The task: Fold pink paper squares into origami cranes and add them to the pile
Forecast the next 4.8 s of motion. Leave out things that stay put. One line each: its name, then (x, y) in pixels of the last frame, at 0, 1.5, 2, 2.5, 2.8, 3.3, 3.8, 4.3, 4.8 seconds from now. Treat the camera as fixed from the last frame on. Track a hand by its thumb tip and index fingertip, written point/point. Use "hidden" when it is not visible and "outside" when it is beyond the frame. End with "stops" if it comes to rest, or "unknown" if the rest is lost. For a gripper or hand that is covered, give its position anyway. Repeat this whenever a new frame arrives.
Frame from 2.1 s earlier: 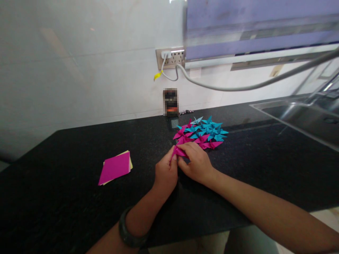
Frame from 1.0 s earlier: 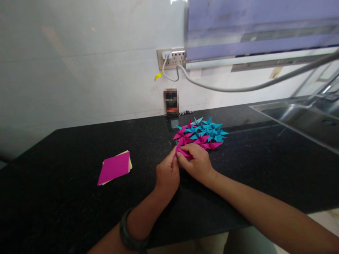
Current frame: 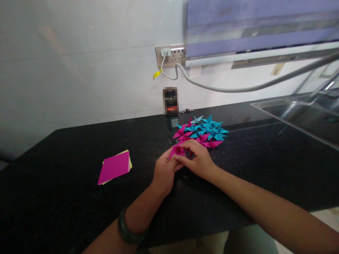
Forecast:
partly folded pink origami paper: (178, 151) (178, 161) (178, 161) (178, 161) (178, 160) (177, 157) stops
left hand: (181, 154)/(181, 146) (178, 155)/(176, 154) (178, 157)/(177, 159) (179, 157)/(176, 157) (180, 154)/(180, 155) (183, 158)/(180, 152) stops
right hand: (178, 156)/(178, 149) (180, 152)/(177, 154) (178, 155)/(179, 157) (179, 154)/(179, 157) (180, 152)/(182, 158) (181, 149)/(182, 156) (180, 151)/(183, 158) (184, 149)/(184, 155) (182, 149)/(182, 154)

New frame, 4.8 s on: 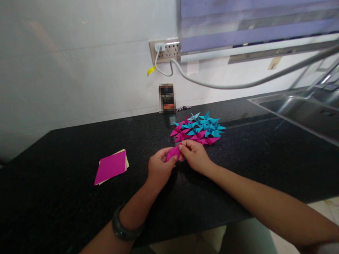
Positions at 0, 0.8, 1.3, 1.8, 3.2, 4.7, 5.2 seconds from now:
left hand: (179, 156)/(175, 149) (178, 158)/(177, 149) (180, 156)/(176, 148) (174, 151)/(176, 147) (175, 151)/(175, 151) (171, 148)/(174, 154) (175, 153)/(178, 158)
right hand: (178, 146)/(179, 151) (174, 152)/(175, 152) (176, 147)/(177, 150) (175, 150)/(177, 151) (179, 153)/(176, 152) (175, 153)/(177, 163) (178, 150)/(181, 159)

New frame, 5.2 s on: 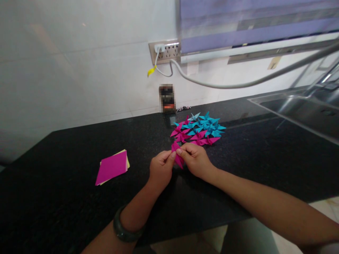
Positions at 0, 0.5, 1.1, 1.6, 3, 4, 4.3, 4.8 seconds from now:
partly folded pink origami paper: (178, 156) (180, 161) (175, 152) (170, 151) (176, 151) (173, 150) (172, 151) (173, 154)
left hand: (175, 154)/(178, 159) (177, 155)/(178, 163) (168, 147)/(168, 159) (174, 151)/(172, 152) (176, 152)/(175, 151) (172, 151)/(175, 150) (174, 151)/(175, 151) (175, 153)/(176, 156)
right hand: (178, 150)/(181, 159) (177, 147)/(185, 156) (179, 150)/(186, 153) (177, 156)/(174, 153) (178, 155)/(178, 144) (179, 149)/(180, 150) (175, 153)/(180, 153) (177, 153)/(180, 154)

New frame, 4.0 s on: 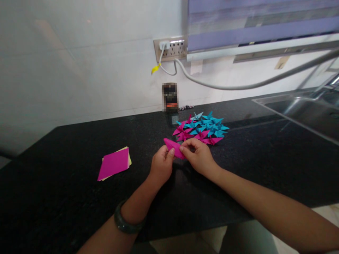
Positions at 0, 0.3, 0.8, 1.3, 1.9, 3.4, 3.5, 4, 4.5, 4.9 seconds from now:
partly folded pink origami paper: (175, 149) (174, 150) (175, 153) (176, 154) (175, 153) (177, 160) (175, 160) (172, 155) stops
left hand: (174, 150)/(177, 149) (176, 150)/(177, 149) (177, 152)/(178, 155) (178, 153)/(178, 160) (179, 151)/(180, 152) (182, 154)/(181, 155) (181, 154)/(179, 156) (177, 150)/(175, 152) (179, 152)/(178, 155) (180, 152)/(179, 156)
right hand: (181, 148)/(182, 149) (177, 152)/(182, 152) (179, 152)/(182, 153) (181, 153)/(182, 157) (178, 150)/(182, 151) (180, 160)/(184, 160) (178, 160)/(184, 161) (176, 156)/(180, 161) (177, 154)/(180, 156) (178, 155)/(182, 158)

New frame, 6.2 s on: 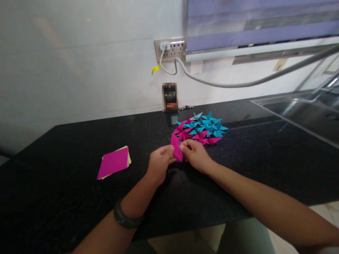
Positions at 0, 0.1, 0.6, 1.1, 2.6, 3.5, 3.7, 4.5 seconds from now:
partly folded pink origami paper: (176, 148) (177, 146) (176, 147) (174, 149) (177, 153) (175, 153) (175, 155) (171, 153)
left hand: (175, 145)/(178, 148) (175, 146)/(178, 148) (178, 153)/(180, 146) (178, 151)/(174, 144) (179, 154)/(178, 150) (180, 152)/(179, 150) (180, 153)/(178, 153) (176, 150)/(174, 151)
right hand: (179, 147)/(181, 152) (180, 144)/(182, 149) (174, 151)/(179, 152) (178, 149)/(177, 150) (177, 153)/(182, 153) (177, 155)/(180, 160) (179, 155)/(181, 161) (175, 153)/(176, 157)

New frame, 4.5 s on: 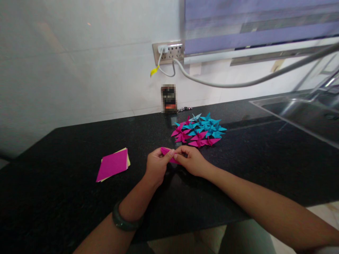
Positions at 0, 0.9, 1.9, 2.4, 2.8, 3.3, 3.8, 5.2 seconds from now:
partly folded pink origami paper: (169, 155) (174, 146) (176, 146) (174, 148) stops
right hand: (174, 155)/(175, 159) (180, 149)/(180, 153) (180, 148)/(180, 152) (178, 151)/(177, 156) (177, 151)/(173, 152) (178, 150)/(177, 149) stops

